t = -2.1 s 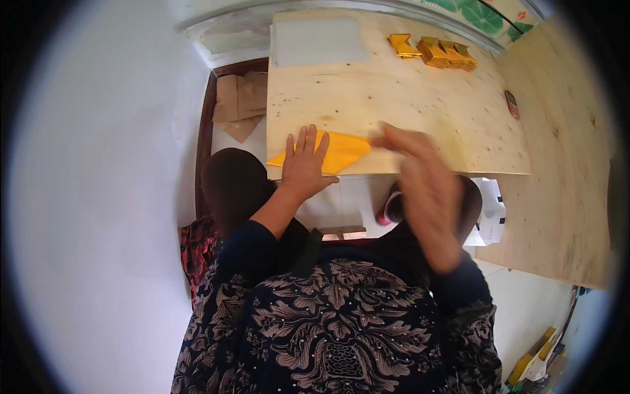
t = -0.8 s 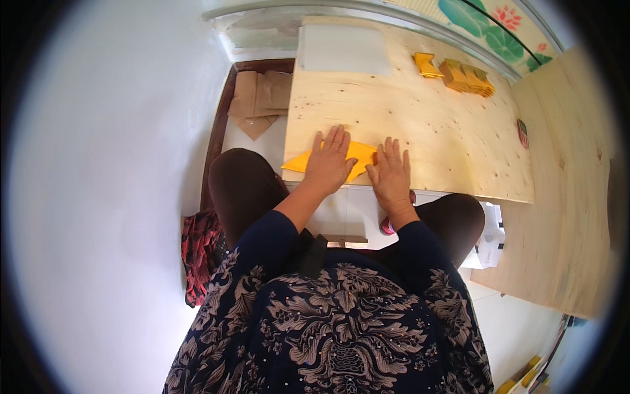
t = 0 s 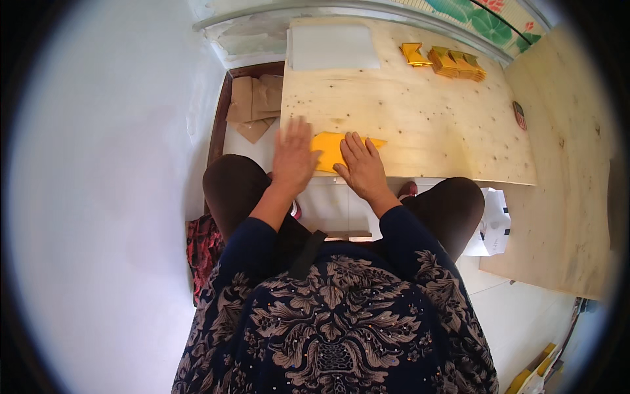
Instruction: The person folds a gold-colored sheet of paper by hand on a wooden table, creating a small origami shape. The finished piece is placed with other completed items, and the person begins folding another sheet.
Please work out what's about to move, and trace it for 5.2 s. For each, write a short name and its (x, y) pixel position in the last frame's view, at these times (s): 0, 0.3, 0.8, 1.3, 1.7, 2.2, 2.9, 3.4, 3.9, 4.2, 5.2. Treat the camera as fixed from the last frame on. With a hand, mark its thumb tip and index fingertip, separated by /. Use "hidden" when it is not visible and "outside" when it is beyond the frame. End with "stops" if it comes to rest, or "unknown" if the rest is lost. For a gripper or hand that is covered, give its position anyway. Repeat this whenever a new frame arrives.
folded gold foil paper: (331, 152) (337, 154) (333, 155) (338, 161) (339, 162) (339, 160) (339, 160) (339, 159) (339, 159) (340, 159) (336, 152)
left hand: (318, 152)/(306, 125) (336, 171)/(326, 137) (319, 185)/(322, 148) (320, 189)/(328, 153) (321, 184)/(325, 173) (322, 161)/(315, 156) (318, 156)/(312, 150) (323, 154)/(315, 151) (321, 154)/(313, 147) (322, 155)/(315, 149) (346, 185)/(341, 152)
right hand: (336, 165)/(343, 142) (354, 164)/(355, 144) (356, 160)/(358, 140) (358, 180)/(358, 158) (360, 182)/(358, 162) (358, 169)/(367, 168) (356, 161)/(370, 166) (356, 162)/(368, 166) (355, 163)/(368, 166) (356, 162)/(368, 165) (354, 156)/(361, 149)

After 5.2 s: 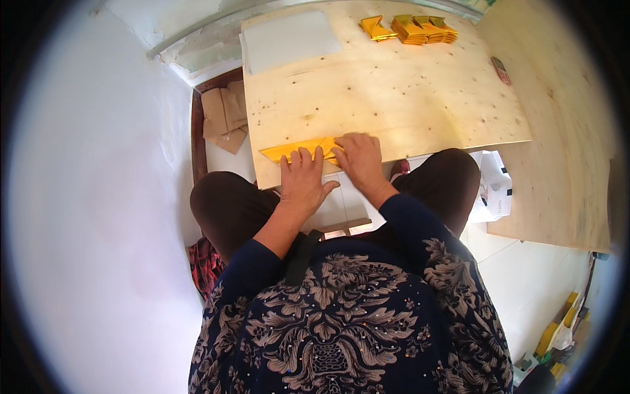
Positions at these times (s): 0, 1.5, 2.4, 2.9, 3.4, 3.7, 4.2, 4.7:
left hand: (331, 181)/(318, 148) (305, 185)/(299, 159) (305, 165)/(286, 141) (301, 166)/(271, 148) (318, 174)/(295, 145) (291, 167)/(263, 147) (330, 175)/(310, 144) (317, 164)/(313, 146)
right hand: (332, 150)/(338, 141) (312, 180)/(308, 152) (314, 180)/(308, 153) (316, 180)/(308, 152) (313, 179)/(306, 152) (313, 180)/(306, 151) (320, 177)/(316, 146) (334, 190)/(333, 173)

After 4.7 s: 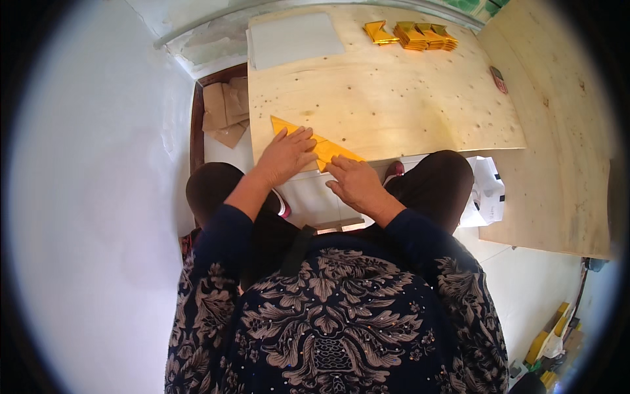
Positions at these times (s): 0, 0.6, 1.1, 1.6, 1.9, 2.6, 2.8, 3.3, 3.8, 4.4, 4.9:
folded gold foil paper: (318, 147) (309, 141) (307, 136) (307, 135) (303, 134) (302, 129) stops
left hand: (314, 159)/(311, 141) (311, 155)/(310, 143) (304, 151)/(307, 133) (303, 154)/(306, 136) (298, 162)/(302, 137) (297, 165)/(299, 157) (295, 162)/(296, 157) (296, 163)/(296, 157) (276, 166)/(268, 154) (301, 160)/(299, 153) (298, 168)/(293, 152)
right hand: (330, 184)/(330, 168) (334, 177)/(333, 184) (326, 188)/(330, 191) (320, 170)/(309, 157) (315, 172)/(308, 157) (312, 168)/(306, 155) (319, 166)/(312, 155) (314, 160)/(317, 154) (311, 151)/(321, 150) (315, 157)/(318, 150) (307, 142)/(312, 141)

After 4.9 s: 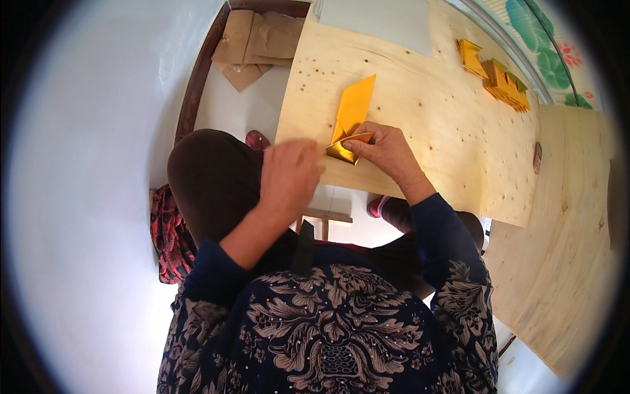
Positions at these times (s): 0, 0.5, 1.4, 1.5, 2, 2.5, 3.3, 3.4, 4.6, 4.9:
folded gold foil paper: (350, 123) (351, 124) (353, 123) (356, 144) (387, 266) (402, 291) (384, 291) (384, 290) (413, 193) (383, 226)
left hand: (324, 172)/(327, 153) (344, 205)/(347, 169) (329, 181)/(322, 137) (339, 181)/(339, 139) (386, 253)/(378, 243) outside (385, 280)/(377, 263) (385, 277)/(376, 262) (383, 174)/(384, 163) (374, 192)/(368, 177)
right hand: (346, 143)/(350, 142) (343, 144)/(349, 139) (351, 157)/(355, 151) (367, 173)/(372, 167) (412, 270)/(421, 228) (423, 290)/(419, 262) (407, 292)/(409, 270) (403, 292)/(408, 267) (422, 220)/(442, 219) (413, 230)/(429, 223)

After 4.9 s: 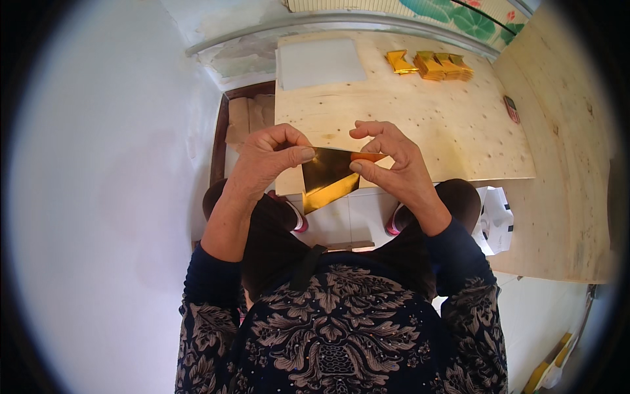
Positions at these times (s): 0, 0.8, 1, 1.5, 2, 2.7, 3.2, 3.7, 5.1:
folded gold foil paper: (330, 173) (316, 119) (312, 128) (307, 135) (305, 138) (303, 136) (303, 137) (310, 141) (319, 145)
left hand: (310, 151)/(307, 148) (309, 140)/(305, 135) (305, 140)/(301, 133) (295, 160)/(298, 155) (293, 167)/(295, 163) (298, 178)/(300, 166) (282, 163)/(278, 150) (298, 157)/(301, 147) (307, 183)/(308, 169)
right hand: (352, 170)/(363, 162) (342, 142)/(342, 128) (340, 145)/(331, 134) (328, 174)/(319, 167) (316, 178)/(302, 166) (316, 177)/(304, 166) (317, 175)/(307, 163) (321, 183)/(313, 173) (329, 176)/(327, 168)

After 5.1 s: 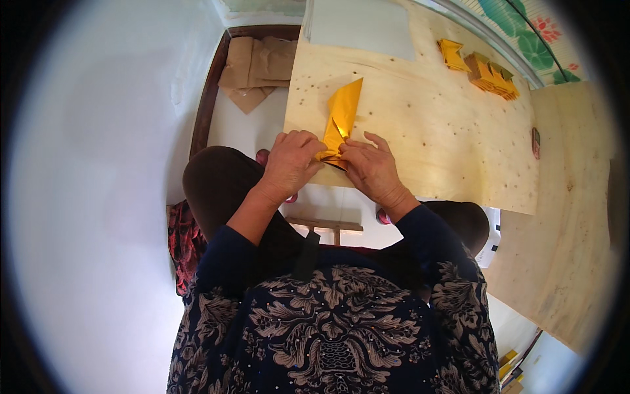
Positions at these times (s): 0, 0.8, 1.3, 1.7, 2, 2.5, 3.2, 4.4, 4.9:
folded gold foil paper: (341, 124) (339, 119) (341, 117) (351, 135) (383, 214) (385, 260) (381, 254) (349, 40) (353, 122)
left hand: (316, 166)/(322, 151) (294, 145)/(295, 137) (314, 171)/(316, 151) (327, 146)/(317, 126) (370, 198)/(359, 190) (359, 239)/(353, 224) (346, 223)/(341, 209) (341, 104)/(353, 106) (364, 169)/(368, 165)
right hand: (345, 165)/(344, 155) (338, 142)/(351, 140) (339, 140)/(349, 135) (358, 141)/(355, 132) (410, 209)/(407, 170) (418, 260)/(424, 208) (427, 228)/(414, 203) (423, 86)/(424, 78) (404, 144)/(403, 136)

